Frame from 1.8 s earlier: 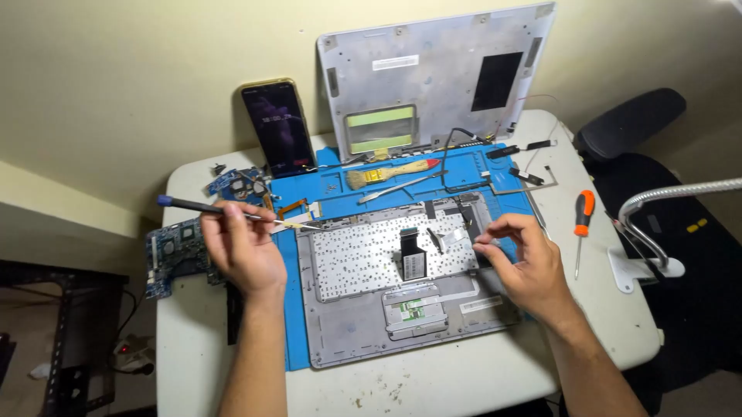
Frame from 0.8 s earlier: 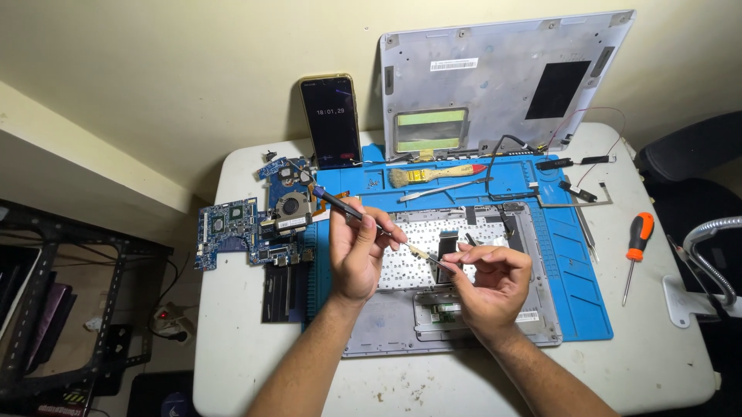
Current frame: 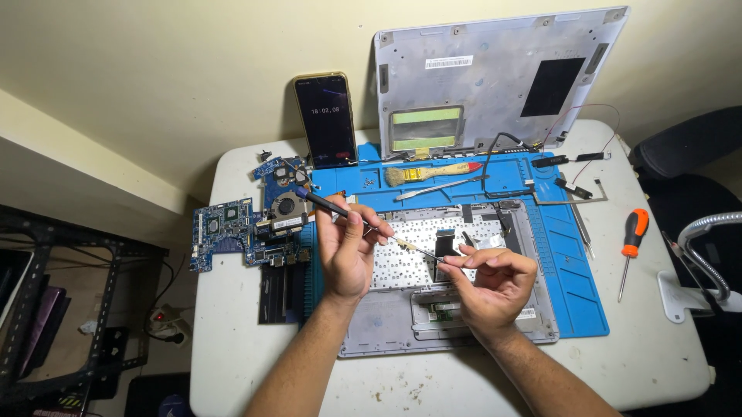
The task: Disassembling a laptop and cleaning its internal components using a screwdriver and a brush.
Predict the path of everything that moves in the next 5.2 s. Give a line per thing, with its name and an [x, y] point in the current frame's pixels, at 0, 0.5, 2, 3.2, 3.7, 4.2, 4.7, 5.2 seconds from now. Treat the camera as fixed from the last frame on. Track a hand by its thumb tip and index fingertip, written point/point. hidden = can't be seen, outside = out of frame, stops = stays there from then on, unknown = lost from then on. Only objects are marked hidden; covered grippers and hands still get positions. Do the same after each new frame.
black precision screwdriver with blue cap: [369, 225] [365, 224] [312, 188] [328, 182] [326, 184] [325, 188] [336, 185] [328, 187]
left hand: [350, 213]/[346, 208] [356, 219]/[349, 212] [319, 188]/[322, 181] [330, 192]/[335, 185] [331, 194]/[338, 184] [332, 191]/[337, 192] [331, 193]/[339, 192] [340, 192]/[335, 193]
right hand: [443, 265]/[492, 263] [431, 268]/[477, 250] [476, 310]/[447, 295] [322, 183]/[320, 155] [323, 179]/[321, 150] [317, 186]/[323, 153] [321, 188]/[335, 151] [315, 189]/[305, 151]

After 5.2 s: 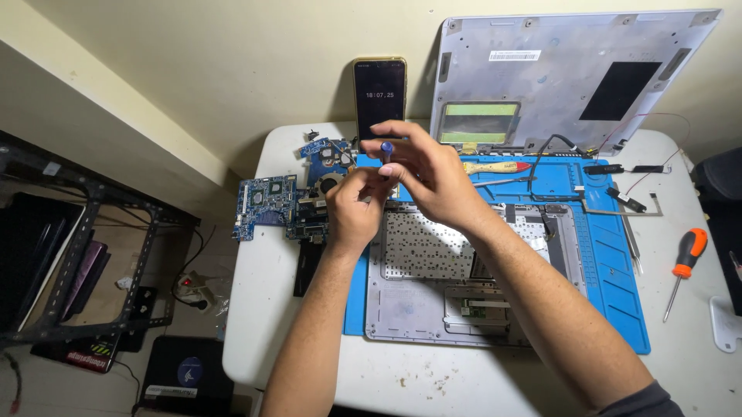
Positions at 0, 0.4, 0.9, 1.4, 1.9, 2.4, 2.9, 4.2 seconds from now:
black precision screwdriver with blue cap: [386, 169] [384, 166] [371, 179] [350, 183] [353, 184] [353, 186] [351, 186] [453, 244]
left hand: [393, 176]/[388, 177] [390, 171]/[391, 176] [388, 181]/[390, 185] [367, 185]/[374, 185] [370, 186]/[373, 189] [365, 188]/[374, 187] [363, 187]/[373, 188] [458, 244]/[446, 235]
right hand: [377, 168]/[373, 129] [373, 163]/[372, 148] [437, 225]/[448, 183] [633, 287]/[653, 276] [614, 276]/[644, 267] [618, 277]/[651, 267] [624, 280]/[640, 273] [529, 302]/[590, 282]

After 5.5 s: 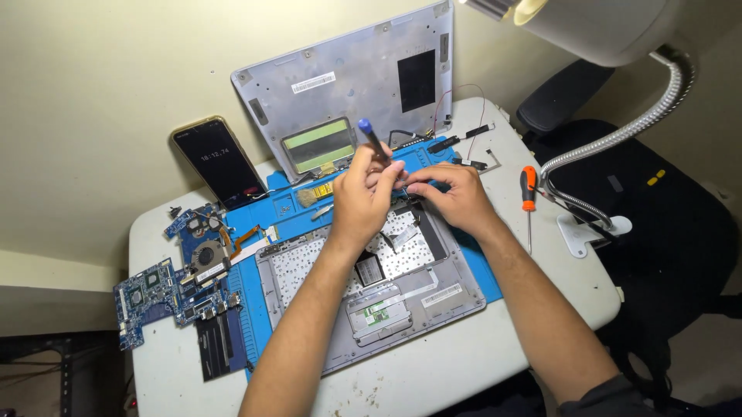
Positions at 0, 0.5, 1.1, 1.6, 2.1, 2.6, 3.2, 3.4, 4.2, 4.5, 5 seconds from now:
black precision screwdriver with blue cap: [381, 155] [400, 142] [402, 145] [406, 150] [416, 149] stops
left hand: [399, 163]/[393, 156] [415, 152]/[409, 148] [415, 155]/[409, 151] [419, 159]/[414, 154] [421, 160]/[421, 129] [434, 152]/[419, 145] [425, 158]/[425, 143] [428, 159]/[430, 125] [429, 149]/[422, 119] [428, 150]/[428, 128] [435, 146]/[425, 130]
right hand: [408, 182]/[403, 180] [410, 182]/[410, 175] [409, 183]/[408, 176] [412, 187]/[412, 175] [412, 182]/[407, 174] [417, 183]/[409, 180] [414, 180]/[407, 174] [417, 175]/[411, 173] [420, 166]/[421, 135] [415, 170]/[437, 143] [416, 161]/[444, 151]

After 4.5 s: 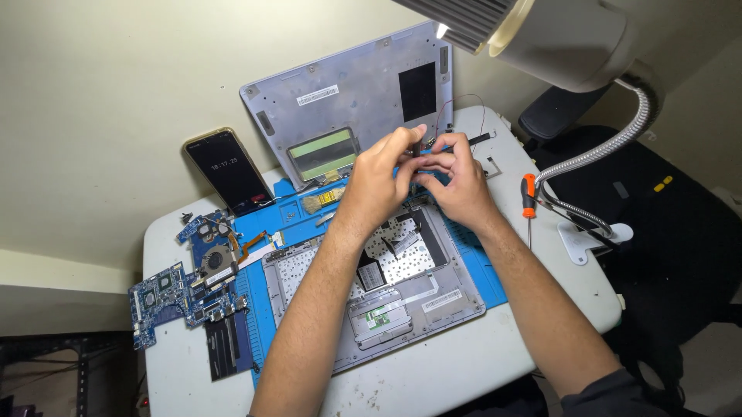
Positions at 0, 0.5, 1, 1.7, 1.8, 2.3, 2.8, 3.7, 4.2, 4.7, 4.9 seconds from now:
left hand: [425, 158]/[425, 138] [432, 155]/[422, 140] [431, 160]/[425, 144] [411, 160]/[416, 129] [406, 159]/[416, 134] [412, 154]/[410, 160] [406, 154]/[406, 158] [410, 159]/[407, 168] [419, 157]/[416, 162] [422, 155]/[418, 161] [414, 152]/[410, 160]
right hand: [414, 177]/[436, 151] [415, 168]/[442, 159] [412, 168]/[450, 153] [425, 181]/[432, 168] [424, 192]/[419, 180] [423, 205]/[415, 194] [424, 199]/[416, 190] [426, 202]/[419, 197] [427, 202]/[419, 194] [426, 201]/[418, 192] [424, 213]/[417, 193]

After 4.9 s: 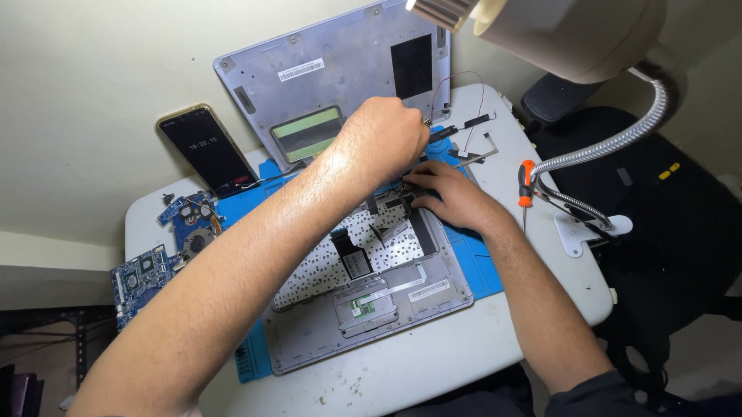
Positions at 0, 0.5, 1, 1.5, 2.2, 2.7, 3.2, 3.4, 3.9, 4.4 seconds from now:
left hand: [402, 135]/[397, 144] [395, 136]/[390, 143] [411, 148]/[404, 151] [407, 142]/[400, 148] [405, 141]/[397, 148] [397, 131]/[390, 140] [397, 119]/[404, 128] [394, 121]/[400, 131] [422, 131]/[424, 136] [433, 137]/[435, 139]
right hand: [412, 200]/[407, 178] [411, 185]/[406, 177] [412, 186]/[408, 184] [415, 187]/[413, 180] [406, 189]/[408, 184] [404, 184]/[404, 184] [416, 174]/[411, 179] [413, 176]/[410, 179] [429, 166]/[419, 161] [426, 159]/[414, 163]

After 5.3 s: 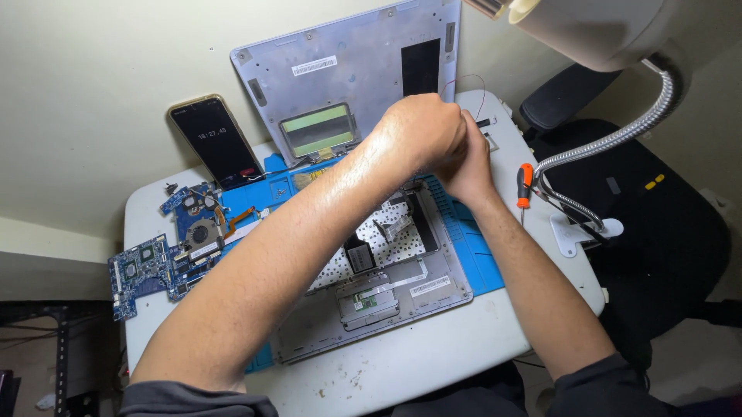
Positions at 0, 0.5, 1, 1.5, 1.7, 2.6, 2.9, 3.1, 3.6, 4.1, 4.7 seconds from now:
black precision screwdriver with blue cap: hidden hidden hidden hidden hidden [347, 176] [312, 181] [316, 192] [322, 210] [332, 236] [336, 237]
left hand: [446, 138]/[437, 140] [438, 138]/[425, 146] [444, 136]/[434, 133] [434, 137]/[429, 138] [434, 140]/[430, 146] [342, 179]/[333, 176] [300, 187]/[297, 183] [301, 200]/[297, 192] [310, 217]/[305, 207] [315, 240]/[312, 234] [319, 241]/[315, 232]
right hand: [421, 150]/[427, 134] [449, 129]/[458, 141] [430, 155]/[448, 127] [432, 153]/[439, 130] [432, 150]/[440, 138] [469, 225]/[474, 214] [451, 221]/[467, 205] [443, 224]/[467, 207] [438, 233]/[438, 230] [423, 257]/[437, 247] [423, 267]/[438, 254]

